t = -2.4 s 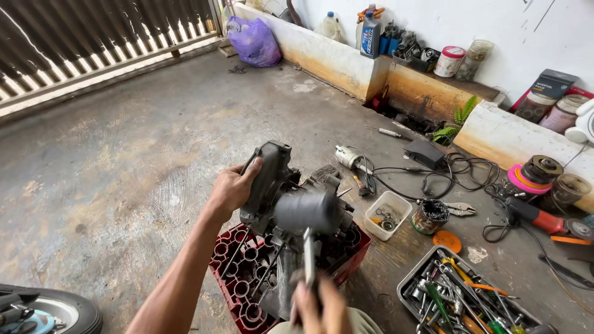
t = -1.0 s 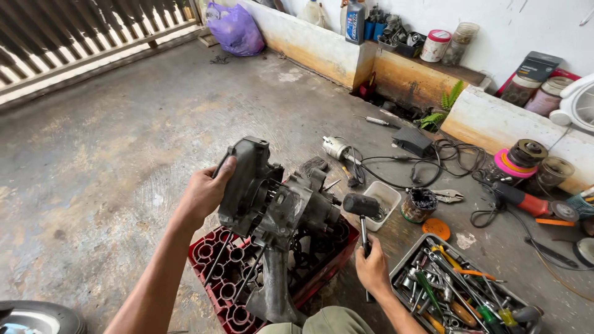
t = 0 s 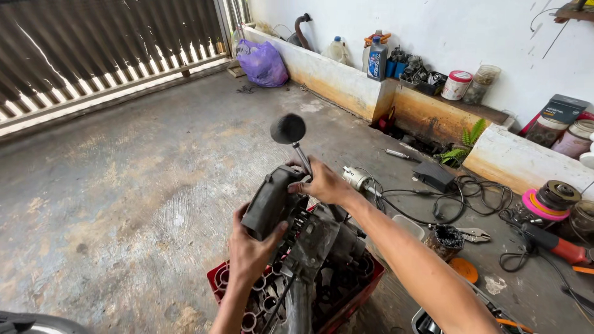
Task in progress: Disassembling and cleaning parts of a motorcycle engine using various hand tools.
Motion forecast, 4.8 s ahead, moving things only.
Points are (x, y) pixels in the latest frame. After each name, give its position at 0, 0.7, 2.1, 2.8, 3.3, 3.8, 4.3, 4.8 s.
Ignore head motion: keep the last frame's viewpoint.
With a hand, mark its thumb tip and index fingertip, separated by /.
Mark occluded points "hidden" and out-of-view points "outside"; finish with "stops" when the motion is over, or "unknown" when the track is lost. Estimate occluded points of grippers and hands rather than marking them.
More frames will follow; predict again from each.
black rubber mallet: (298, 150) (273, 142) outside outside outside outside outside (522, 293)
small crankcase half cover: (272, 201) (249, 194) outside outside outside outside stops
left hand: (289, 224)/(254, 203) (255, 213)/(247, 223) outside outside outside outside outside (468, 320)/(466, 310)
right hand: (280, 192)/(296, 175) (265, 186)/(279, 167) outside outside outside outside outside (531, 310)/(522, 300)

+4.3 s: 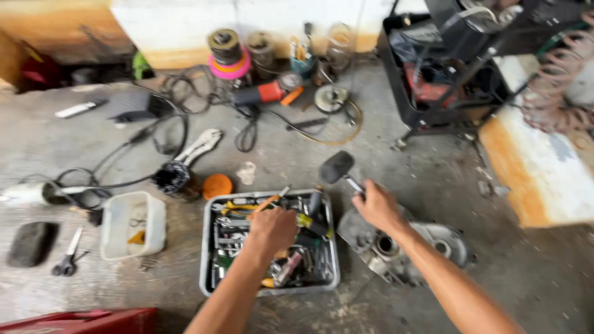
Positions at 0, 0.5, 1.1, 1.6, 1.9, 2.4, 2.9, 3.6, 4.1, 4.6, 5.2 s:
black rubber mallet: (351, 182) (257, 168) (264, 158) stops
left hand: (294, 229)/(289, 228) (213, 251)/(211, 238) (197, 255)/(203, 246) outside outside outside outside outside outside outside outside
right hand: (355, 193)/(364, 190) (268, 171)/(261, 167) (236, 212)/(228, 192) (87, 303)/(105, 267) outside outside outside outside outside outside unknown

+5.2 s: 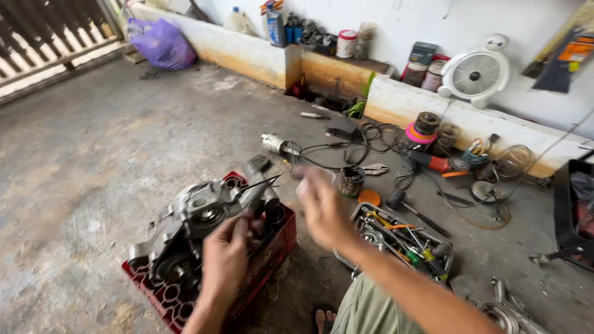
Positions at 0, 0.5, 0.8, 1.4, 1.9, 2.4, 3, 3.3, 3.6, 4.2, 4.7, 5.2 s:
large crankcase half with arm and gears: (202, 221) (202, 221) (202, 221) (202, 221) (202, 221) (202, 221) (202, 221) (202, 221) (215, 210) stops
dark grey rag: (260, 164) (260, 164) (260, 164) (260, 164) (267, 168) (321, 174) (293, 219) (245, 225) (235, 218) (227, 220) (240, 222) (233, 226)
left hand: (244, 220)/(251, 217) (285, 221)/(287, 217) (295, 192)/(291, 182) (273, 177)/(269, 168) (270, 174)/(265, 165) (308, 179)/(298, 163) (243, 245)/(240, 247) (190, 235)/(179, 224) (190, 234)/(187, 224) stops
right hand: (301, 183)/(291, 172) (336, 188)/(335, 185) (282, 173)/(281, 171) (270, 179)/(257, 173) (263, 176)/(263, 181) (319, 162)/(310, 164) (292, 234)/(289, 220) (242, 237)/(244, 221) (232, 236)/(233, 224) (228, 239)/(228, 231) (246, 237)/(242, 225) (243, 241)/(234, 224)

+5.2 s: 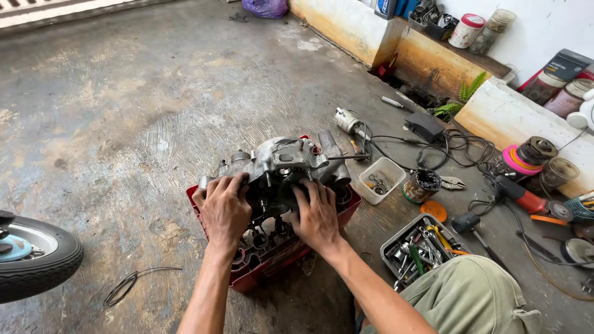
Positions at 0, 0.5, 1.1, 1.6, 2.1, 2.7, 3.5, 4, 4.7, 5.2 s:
large crankcase half with arm and gears: (278, 169) (278, 170) (274, 171) (276, 172) (279, 171) (276, 173) (284, 200) (278, 209) (285, 208) (288, 209)
dark grey rag: (295, 193) (291, 195) (293, 195) (285, 195) (331, 210) (361, 181) (385, 175) (360, 177) stops
left hand: (248, 186)/(247, 176) (247, 186)/(246, 176) (246, 187)/(245, 176) (248, 187)/(247, 176) (241, 192)/(227, 173) (205, 181)/(208, 186) (203, 207)/(204, 224) (213, 229)/(217, 243) (248, 218)/(235, 199) (253, 217)/(253, 208)
right hand: (297, 211)/(294, 190) (294, 208)/(295, 185) (287, 204)/(292, 190) (280, 202)/(282, 190) (334, 194)/(333, 191) (367, 160)/(368, 157) (394, 139)/(391, 147) (371, 149)/(369, 157) stops

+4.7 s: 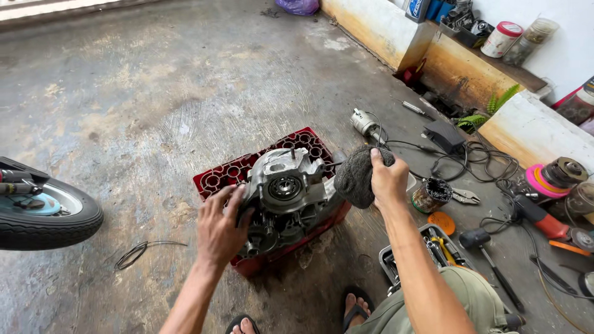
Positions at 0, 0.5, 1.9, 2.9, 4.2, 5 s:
dark grey rag: (358, 176) (357, 175) (309, 210) (289, 218) (285, 205) (282, 198)
left hand: (245, 204)/(235, 185) (250, 204)/(249, 195) (247, 203)/(250, 204) stops
right hand: (374, 153)/(372, 160) (376, 150)/(372, 159) (312, 219)/(310, 200) (291, 231)/(290, 209) (294, 222)/(284, 203) (301, 206)/(289, 200)

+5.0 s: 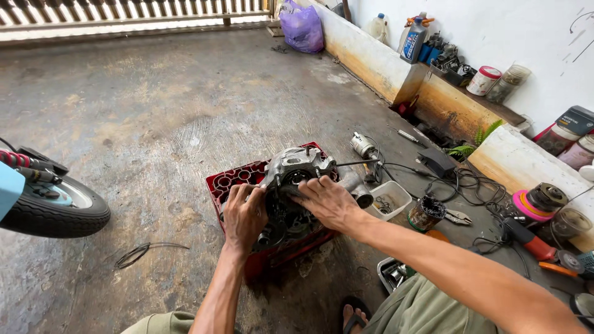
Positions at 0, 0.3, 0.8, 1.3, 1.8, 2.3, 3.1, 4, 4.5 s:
large crankcase half with arm and gears: (292, 188) (292, 189) (294, 196) (291, 195) (289, 198) (286, 198) (289, 202) (268, 190) (263, 188)
dark grey rag: (292, 192) (293, 186) (384, 170) (337, 150) (338, 150) (311, 190) (373, 211) (350, 226) (347, 219)
left hand: (259, 194)/(265, 191) (262, 194)/(266, 192) (265, 197)/(256, 192) (243, 218)/(219, 205) (219, 205)/(224, 201) (229, 209)/(228, 204) (228, 207)/(225, 210) (228, 148)/(222, 153) (227, 145)/(215, 153)
right hand: (309, 200)/(298, 195) (307, 200)/(289, 188) (379, 187)/(378, 164) (340, 159)/(333, 144) (342, 163)/(335, 144) (315, 212)/(314, 187) (375, 183)/(371, 192) (338, 211)/(344, 221) (340, 215)/(346, 218)

